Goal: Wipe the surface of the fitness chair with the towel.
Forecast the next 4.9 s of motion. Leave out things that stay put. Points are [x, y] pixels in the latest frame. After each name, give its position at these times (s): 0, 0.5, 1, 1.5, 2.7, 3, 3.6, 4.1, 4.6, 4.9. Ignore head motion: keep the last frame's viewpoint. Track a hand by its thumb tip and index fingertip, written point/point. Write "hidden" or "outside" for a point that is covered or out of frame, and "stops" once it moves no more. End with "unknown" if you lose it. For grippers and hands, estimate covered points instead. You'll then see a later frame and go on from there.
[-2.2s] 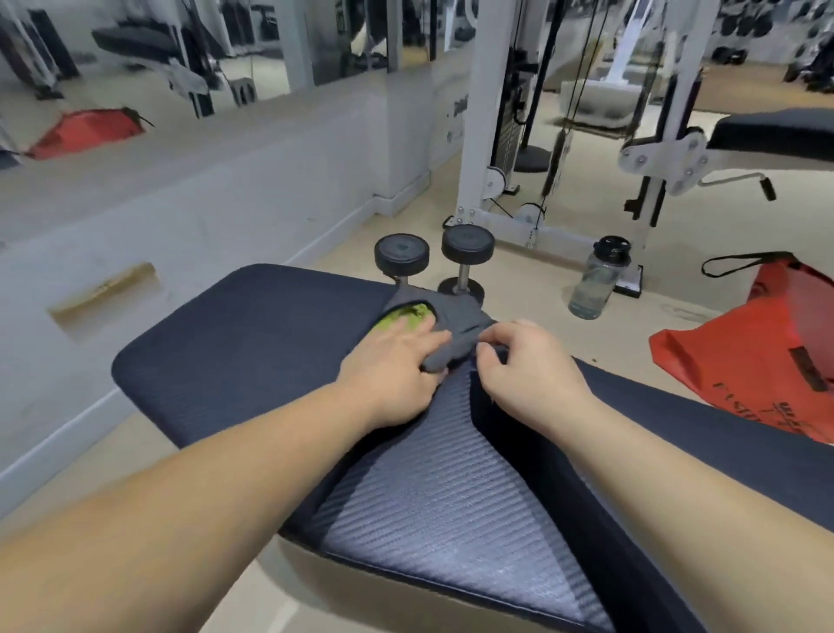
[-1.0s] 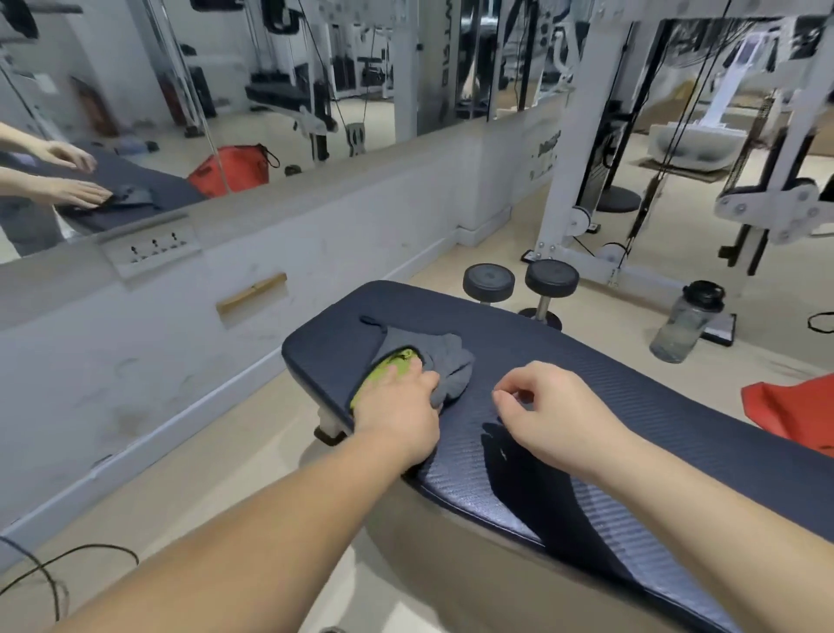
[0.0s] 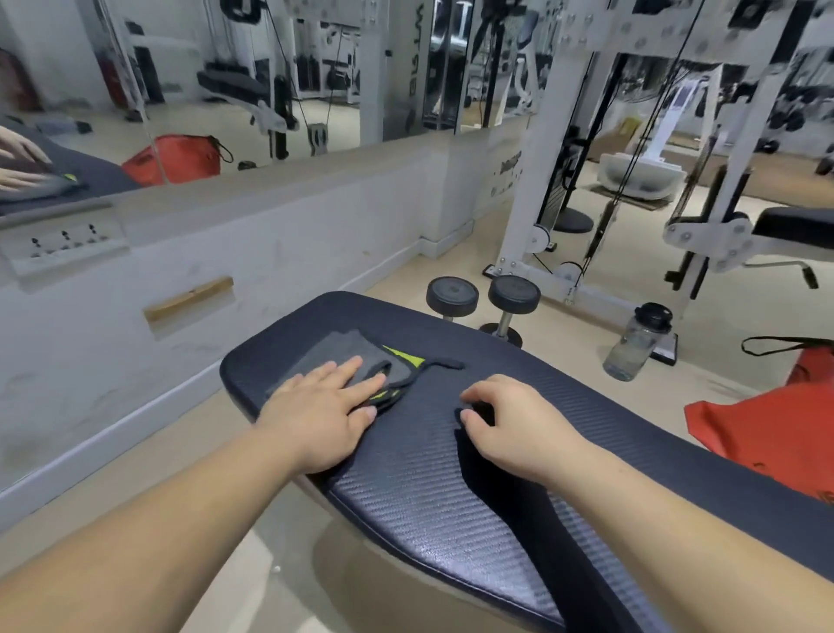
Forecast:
grey and green towel: [349, 369] [277, 350] [324, 310] [476, 373] [542, 382] [601, 441] [719, 485] outside outside outside
left hand: [374, 402]/[382, 369] [331, 383]/[334, 351] [346, 330]/[352, 311] [502, 423]/[519, 398] [398, 421]/[433, 388] [440, 433]/[476, 404] [523, 458]/[564, 431] [710, 517]/[758, 498] [738, 538]/[782, 521] outside
right hand: [463, 411]/[459, 400] [422, 374]/[432, 374] [424, 352]/[433, 360] [532, 374]/[525, 375] [487, 397]/[494, 364] [530, 456]/[536, 412] [642, 485]/[648, 441] [804, 560]/[807, 511] outside outside

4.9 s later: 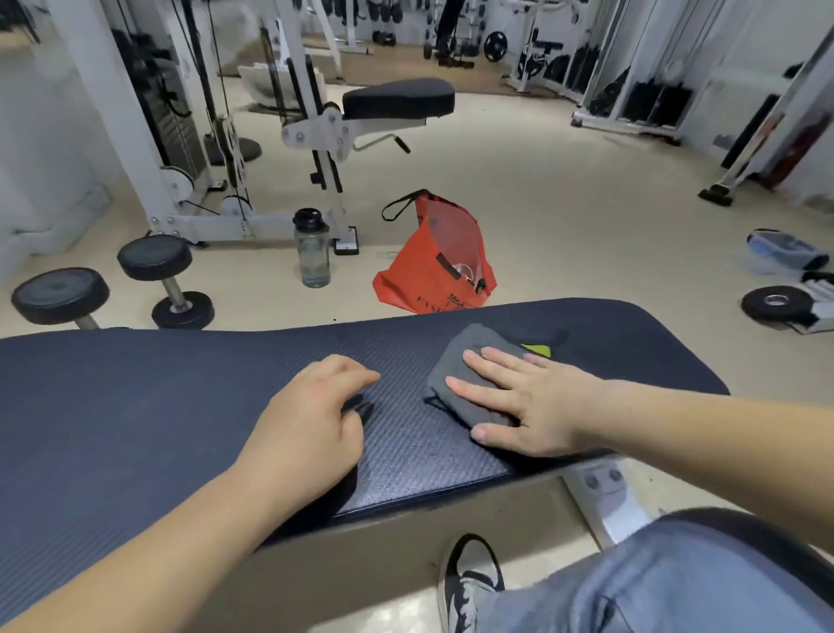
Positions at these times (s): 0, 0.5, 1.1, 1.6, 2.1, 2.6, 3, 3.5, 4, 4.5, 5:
grey and green towel: [480, 375] [608, 353] [597, 310] [331, 331] [60, 328] outside outside outside outside [291, 521] [468, 478]
left hand: [339, 409]/[377, 374] [515, 369]/[541, 352] [459, 332]/[477, 319] [199, 380]/[223, 355] outside outside outside outside outside [263, 548]/[269, 572] [494, 521]/[512, 541]
right hand: [475, 420]/[452, 374] [582, 382]/[573, 345] [541, 308]/[554, 287] [261, 359]/[280, 317] [28, 335]/[88, 322] outside outside outside outside [403, 550]/[424, 574] [488, 474]/[485, 522]

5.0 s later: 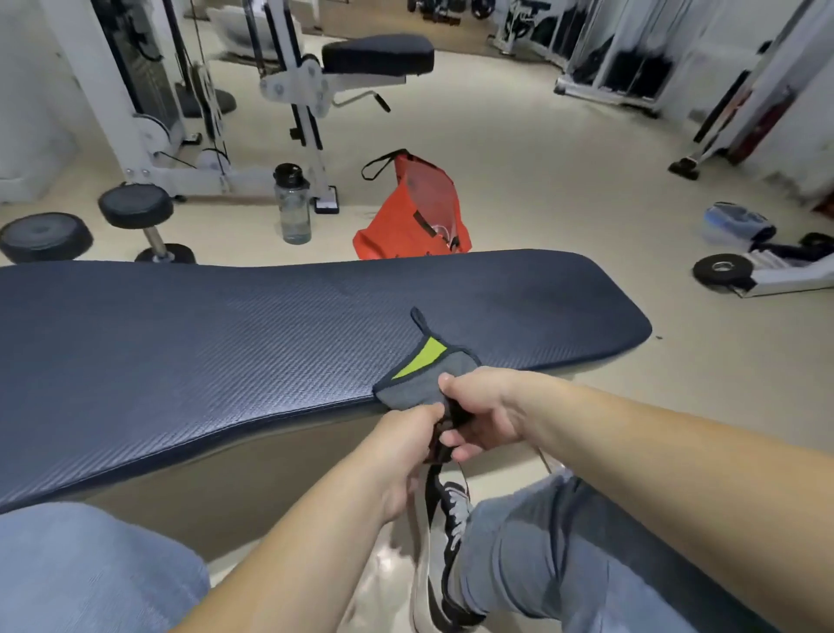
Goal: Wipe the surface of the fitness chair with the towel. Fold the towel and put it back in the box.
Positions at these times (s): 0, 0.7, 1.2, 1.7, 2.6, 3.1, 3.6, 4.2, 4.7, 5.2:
grey and green towel: [427, 377] [612, 352] [630, 289] [523, 235] [90, 241] [50, 261] [225, 254] [177, 281] [188, 261] [347, 136]
left hand: [446, 403]/[459, 417] [552, 361]/[562, 368] [560, 295]/[566, 288] [476, 263]/[481, 267] [44, 291]/[72, 275] outside/[36, 278] [201, 243]/[213, 236] [157, 247]/[114, 234] [180, 229]/[163, 217] [319, 88]/[287, 118]
right hand: [445, 379]/[440, 411] [609, 348]/[627, 360] [632, 289]/[635, 295] [525, 236]/[528, 242] [91, 239]/[108, 247] [76, 222]/[41, 240] [231, 205]/[198, 232] [225, 277]/[211, 272] [202, 240]/[191, 245] [352, 112]/[328, 116]

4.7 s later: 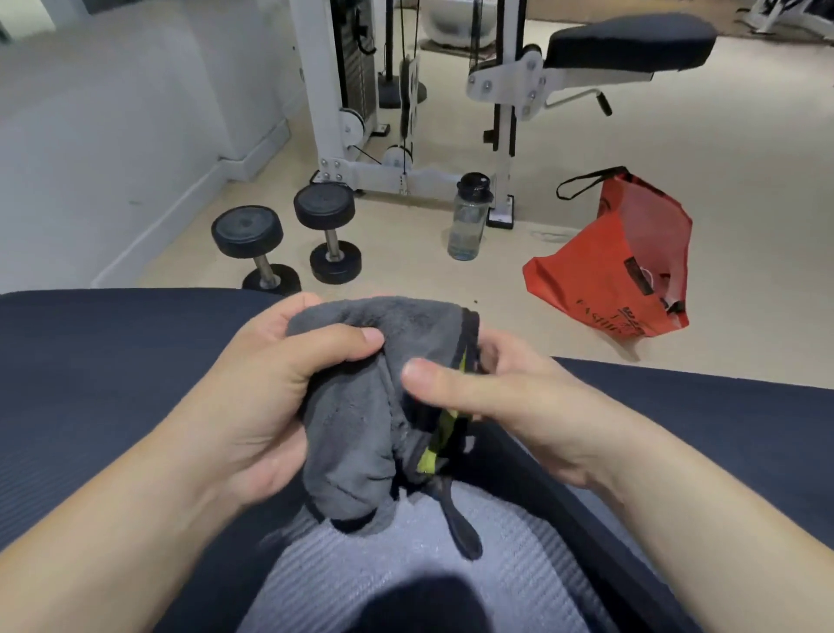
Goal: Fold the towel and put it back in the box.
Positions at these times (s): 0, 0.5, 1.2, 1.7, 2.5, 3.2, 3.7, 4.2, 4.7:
grey and green towel: [384, 398] [749, 254] hidden hidden hidden hidden outside outside outside
left hand: [385, 352]/[366, 323] [719, 150]/[578, 176] unknown
right hand: [410, 373]/[388, 358] [763, 197]/[686, 194] unknown

